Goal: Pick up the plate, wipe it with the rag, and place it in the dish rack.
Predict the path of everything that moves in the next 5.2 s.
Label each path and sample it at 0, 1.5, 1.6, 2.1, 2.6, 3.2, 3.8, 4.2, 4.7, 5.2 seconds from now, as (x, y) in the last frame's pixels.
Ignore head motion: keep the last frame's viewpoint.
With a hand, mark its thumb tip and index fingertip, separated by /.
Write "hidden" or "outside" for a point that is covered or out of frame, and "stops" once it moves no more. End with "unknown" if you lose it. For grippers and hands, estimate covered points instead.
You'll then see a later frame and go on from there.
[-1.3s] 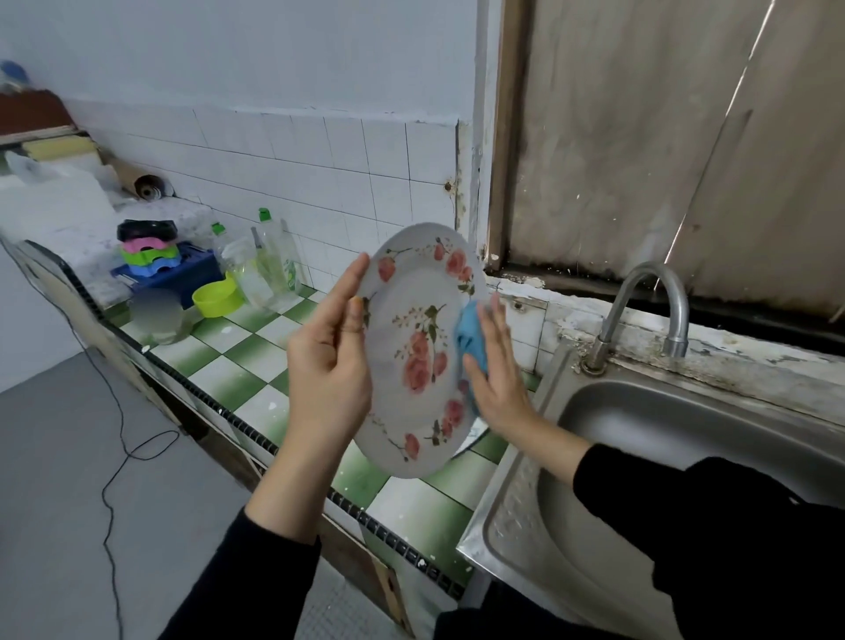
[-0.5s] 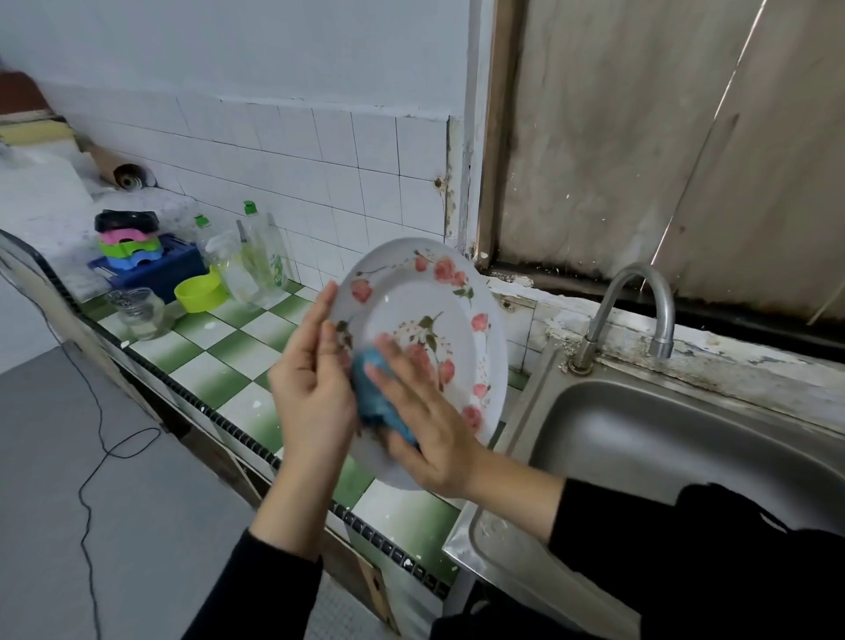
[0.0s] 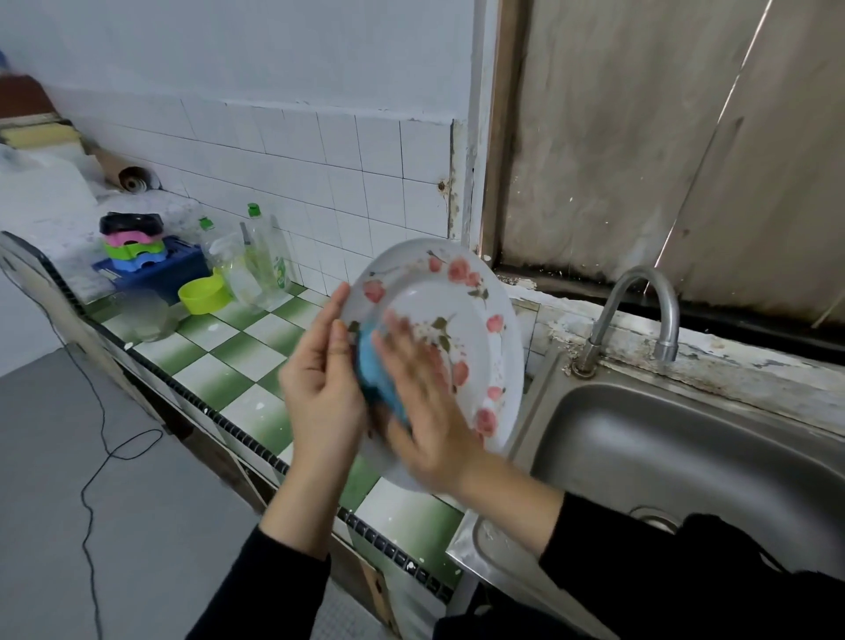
round plate with pink roses: (430, 362) (452, 364) (417, 351) (429, 374) (444, 391) (651, 466) outside outside hidden hidden
blue rag: (376, 368) (393, 308) (367, 398) (448, 301) (529, 353) (697, 525) outside hidden hidden hidden
left hand: (332, 321)/(334, 284) (357, 319)/(363, 290) (311, 317)/(318, 290) (342, 327)/(351, 297) (377, 324)/(387, 301) (567, 367)/(589, 340) outside outside unknown
right hand: (388, 400)/(392, 340) (395, 325)/(414, 269) (377, 417)/(372, 356) (441, 303)/(473, 261) (525, 358)/(566, 319) (702, 545)/(756, 486) outside unknown

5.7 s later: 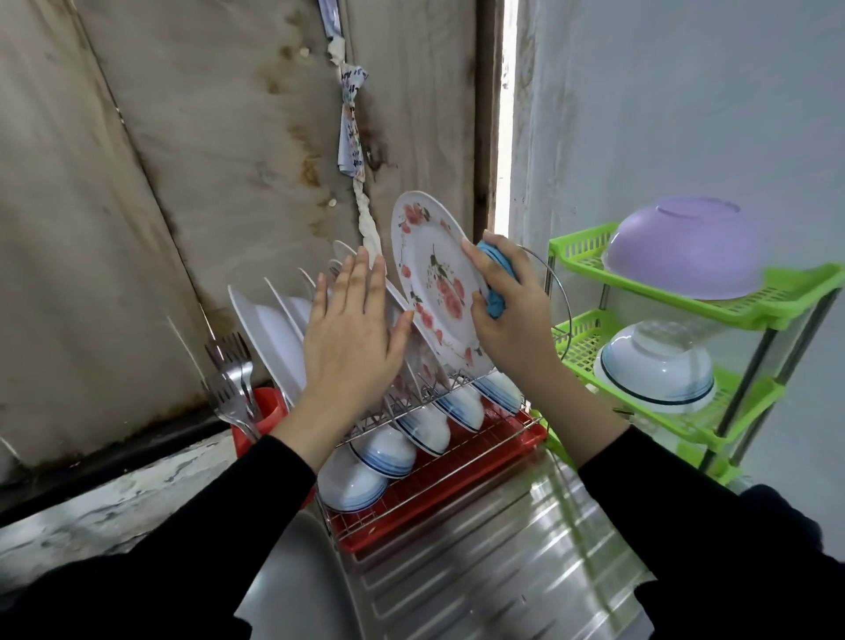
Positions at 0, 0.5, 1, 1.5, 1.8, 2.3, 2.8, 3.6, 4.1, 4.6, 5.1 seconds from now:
round plate with pink roses: (444, 281) (428, 299) (417, 302) (426, 314) (426, 314) hidden hidden hidden hidden hidden hidden
blue rag: (494, 277) (475, 305) (470, 318) (469, 415) (378, 585) outside outside outside outside outside outside
left hand: (404, 305)/(369, 256) (401, 309)/(367, 264) (404, 328)/(368, 275) (366, 468)/(329, 407) outside/(216, 617) outside outside outside outside outside outside
right hand: (479, 293)/(471, 244) (461, 315)/(452, 278) (449, 323)/(443, 288) (436, 433)/(448, 374) (344, 617)/(349, 541) outside outside outside outside outside outside

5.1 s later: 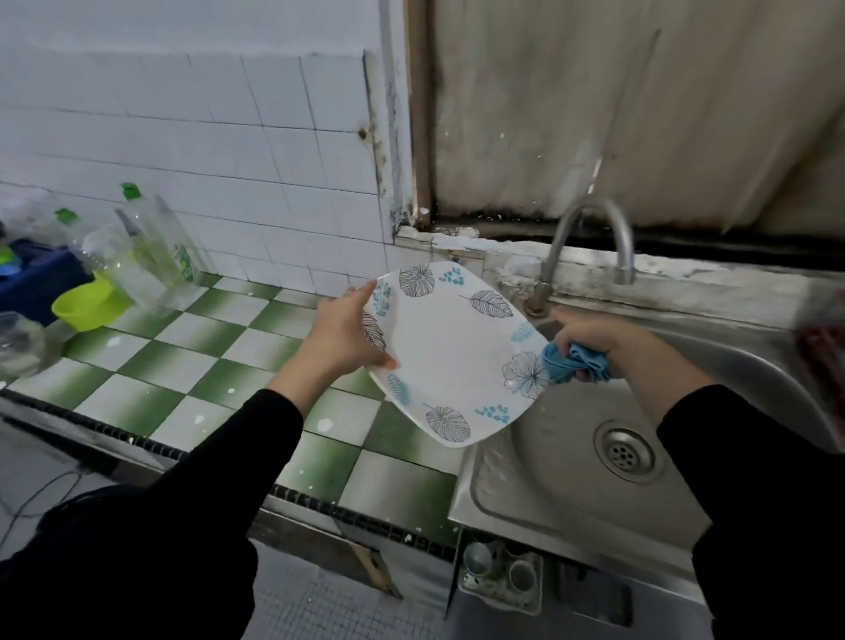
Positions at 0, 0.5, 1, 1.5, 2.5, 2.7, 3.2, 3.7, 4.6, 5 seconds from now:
square plate with leaf pattern: (452, 350) (594, 407) (640, 443) (629, 447) (629, 453) (617, 436) (617, 420) (653, 435) (656, 441) (724, 457)
blue rag: (574, 363) (728, 460) (748, 500) (701, 492) (604, 352) (524, 414) (524, 363) (564, 358) (641, 337) (642, 315)
left hand: (401, 365)/(378, 278) (538, 394)/(514, 296) (582, 373)/(571, 324) (536, 340)/(558, 322) (498, 332)/(530, 302) (472, 322)/(492, 289) (487, 305)/(508, 269) (529, 310)/(552, 281) (524, 319)/(556, 282) (584, 322)/(616, 284)
right hand: (571, 358)/(553, 317) (722, 448)/(681, 400) (747, 495)/(703, 440) (669, 461)/(680, 463) (605, 338)/(650, 298) (498, 419)/(501, 354) (522, 401)/(524, 333) (549, 356)/(561, 278) (643, 311)/(671, 259) (640, 289)/(654, 234)

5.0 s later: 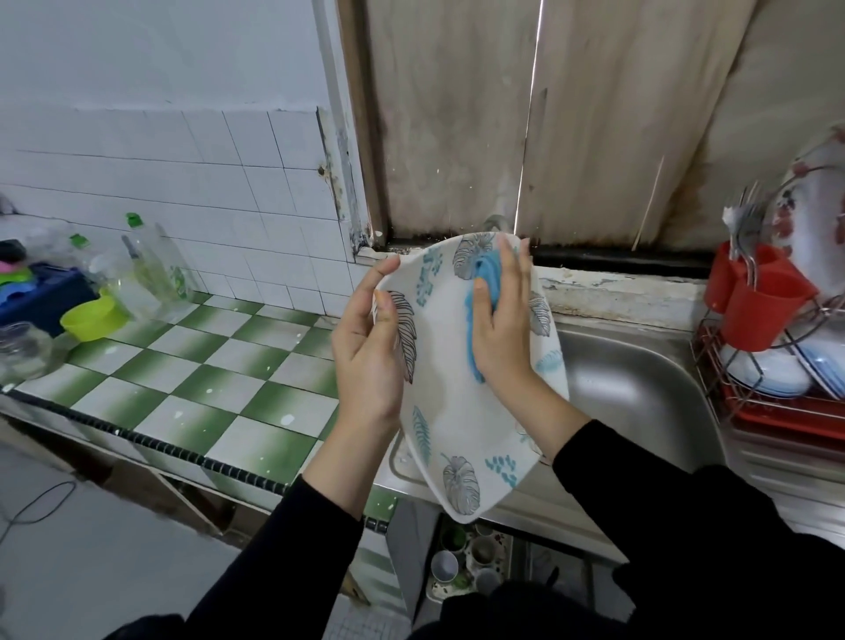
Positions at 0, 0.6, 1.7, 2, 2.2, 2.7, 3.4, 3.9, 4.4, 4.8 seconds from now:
square plate with leaf pattern: (469, 371) (486, 377) (442, 343) (444, 343) (457, 353) (448, 344) (448, 355) (437, 362) (447, 366) (467, 357)
blue rag: (482, 298) (489, 271) (416, 389) (519, 287) (433, 288) (491, 274) (462, 255) (417, 296) (400, 331) (507, 256)
left hand: (394, 289)/(407, 262) (411, 281)/(422, 254) (371, 265)/(387, 244) (387, 271)/(407, 251) (387, 279)/(406, 262) (392, 279)/(410, 258) (382, 288)/(389, 251) (377, 287)/(382, 253) (369, 289)/(356, 248) (400, 277)/(397, 235)
right hand: (473, 277)/(489, 239) (461, 263)/(494, 217) (406, 406)/(399, 348) (503, 280)/(537, 246) (419, 318)/(437, 263) (479, 272)/(514, 239) (435, 275)/(470, 231) (407, 308)/(420, 254) (393, 355)/(405, 297) (479, 268)/(516, 228)

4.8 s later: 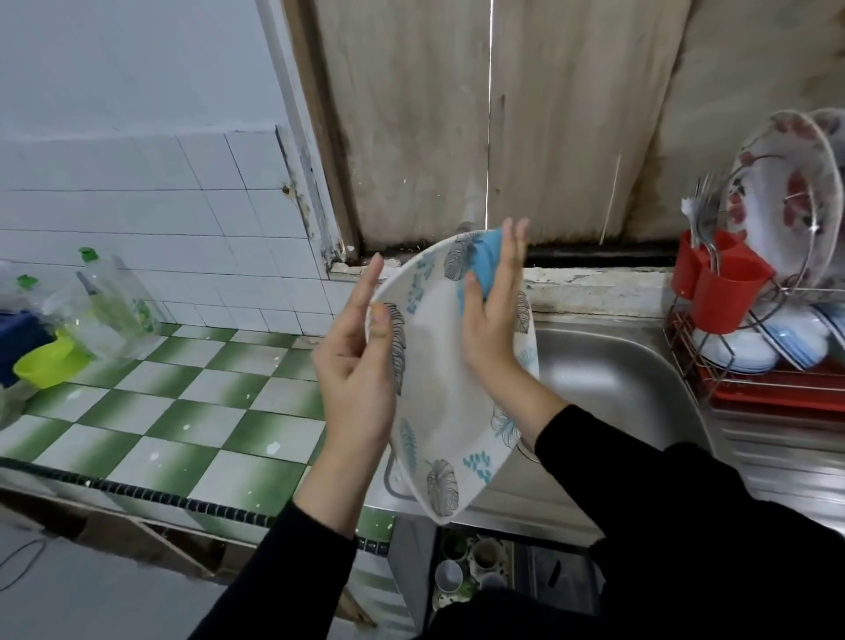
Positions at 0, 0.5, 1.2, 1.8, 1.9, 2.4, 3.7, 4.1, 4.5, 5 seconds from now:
square plate with leaf pattern: (456, 372) (456, 363) (441, 332) (449, 307) (448, 316) (407, 357) (427, 351) (426, 358) (411, 303) (434, 329)
blue rag: (483, 264) (527, 269) (531, 332) (561, 327) (551, 320) (435, 346) (500, 280) (444, 246) (413, 422) (541, 279)
left hand: (380, 297)/(373, 255) (398, 286)/(386, 243) (356, 268)/(355, 229) (316, 278)/(295, 247) (319, 295)/(295, 257) (320, 290)/(338, 260) (349, 286)/(362, 259) (360, 290)/(377, 262) (301, 268)/(318, 239) (341, 268)/(376, 235)
right hand: (457, 278)/(489, 235) (510, 276)/(551, 246) (540, 311)/(539, 300) (577, 287)/(555, 279) (566, 290)/(542, 281) (423, 346)/(414, 307) (491, 261)/(509, 234) (440, 232)/(447, 188) (399, 430)/(395, 382) (541, 255)/(561, 221)

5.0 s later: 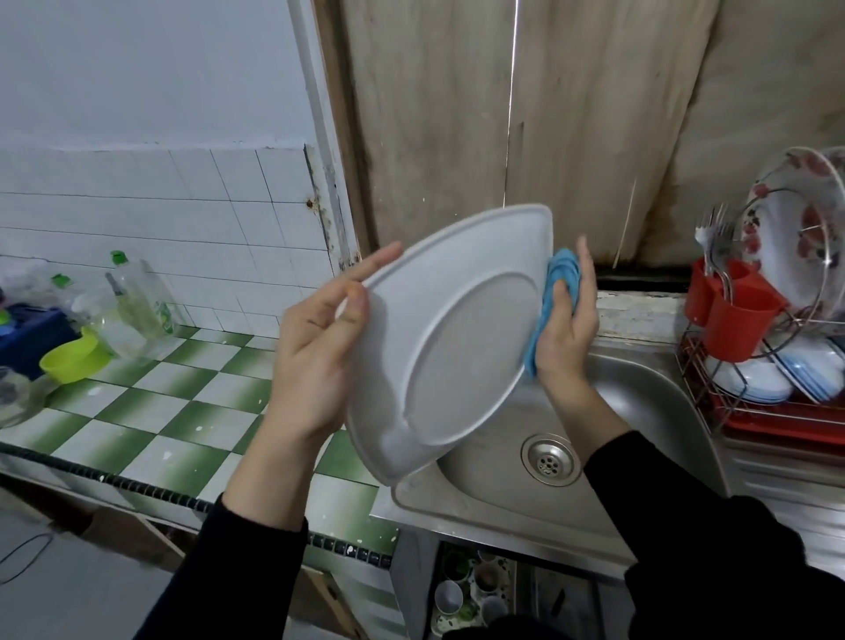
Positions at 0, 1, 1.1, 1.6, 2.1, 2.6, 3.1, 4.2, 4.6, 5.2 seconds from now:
square plate with leaf pattern: (452, 343) (437, 350) (433, 349) (440, 343) (443, 382) (441, 342) (452, 352) (422, 380) (440, 390) (411, 390)
blue rag: (554, 300) (464, 383) (513, 347) (510, 351) (415, 298) (422, 419) (571, 366) (409, 414) (443, 300) (468, 290)
left hand: (368, 282)/(402, 253) (350, 281)/(365, 258) (354, 284)/(371, 259) (377, 286)/(388, 260) (389, 305)/(396, 277) (358, 291)/(367, 269) (358, 280)/(375, 261) (315, 312)/(337, 292) (356, 304)/(379, 283) (339, 309)/(364, 286)
right hand: (555, 277)/(575, 245) (467, 374)/(477, 319) (509, 332)/(529, 295) (511, 328)/(533, 300) (409, 305)/(419, 252) (424, 423)/(431, 361) (575, 354)/(592, 325) (417, 421)/(396, 368) (427, 307)/(448, 263) (451, 284)/(487, 246)

